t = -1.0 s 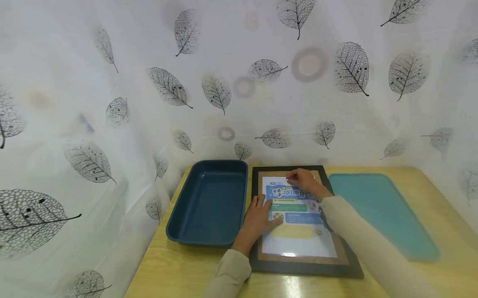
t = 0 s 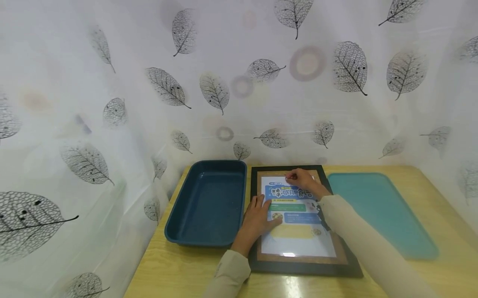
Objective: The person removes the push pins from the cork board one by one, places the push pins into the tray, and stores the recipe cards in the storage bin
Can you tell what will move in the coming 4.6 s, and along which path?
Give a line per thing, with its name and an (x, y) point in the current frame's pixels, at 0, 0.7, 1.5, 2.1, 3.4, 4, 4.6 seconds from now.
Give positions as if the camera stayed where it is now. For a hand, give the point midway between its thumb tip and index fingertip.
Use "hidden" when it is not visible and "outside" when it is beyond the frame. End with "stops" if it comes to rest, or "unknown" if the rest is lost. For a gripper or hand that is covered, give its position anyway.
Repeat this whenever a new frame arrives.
white push pin: (287, 178) (288, 178) (291, 177) (299, 174) (324, 172) (330, 176) (332, 179)
right hand: (287, 180) (287, 181) (291, 179) (300, 176) (325, 175) (331, 177) (333, 179)

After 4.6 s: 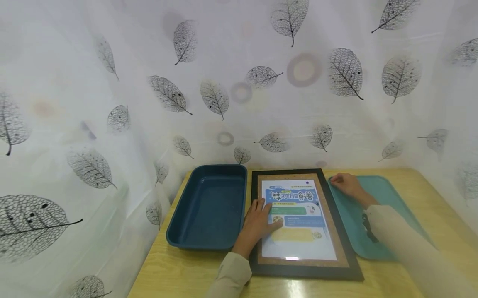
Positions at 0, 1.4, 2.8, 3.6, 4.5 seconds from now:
right hand: (333, 182) (328, 180) (309, 182) stops

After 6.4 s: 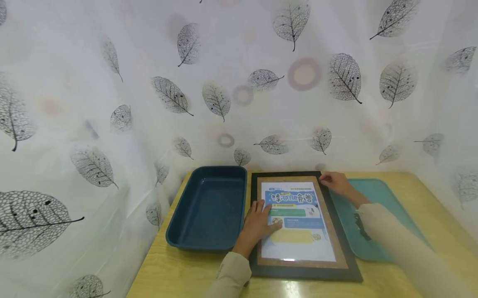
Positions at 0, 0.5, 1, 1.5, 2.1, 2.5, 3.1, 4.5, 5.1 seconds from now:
dark blue push pin: (320, 179) (327, 182) (329, 185) (331, 189) hidden hidden hidden hidden hidden
right hand: (321, 181) (328, 183) (330, 186) (332, 190) (333, 190) (328, 190) (319, 195) (315, 207) (316, 206)

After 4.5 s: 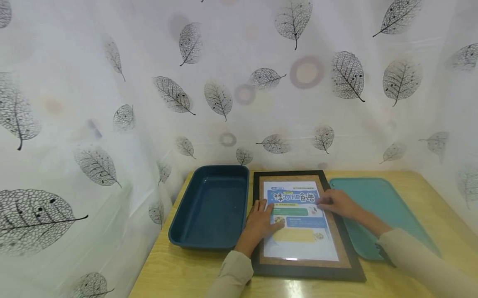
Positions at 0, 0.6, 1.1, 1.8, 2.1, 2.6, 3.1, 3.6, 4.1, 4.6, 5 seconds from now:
small translucent push pin: (317, 203) (318, 204) (318, 203) (318, 203) (319, 203) (322, 200) (327, 197) (334, 194) (338, 196) stops
right hand: (317, 206) (318, 206) (319, 206) (319, 206) (319, 206) (321, 202) (327, 199) (335, 196) (339, 198) stops

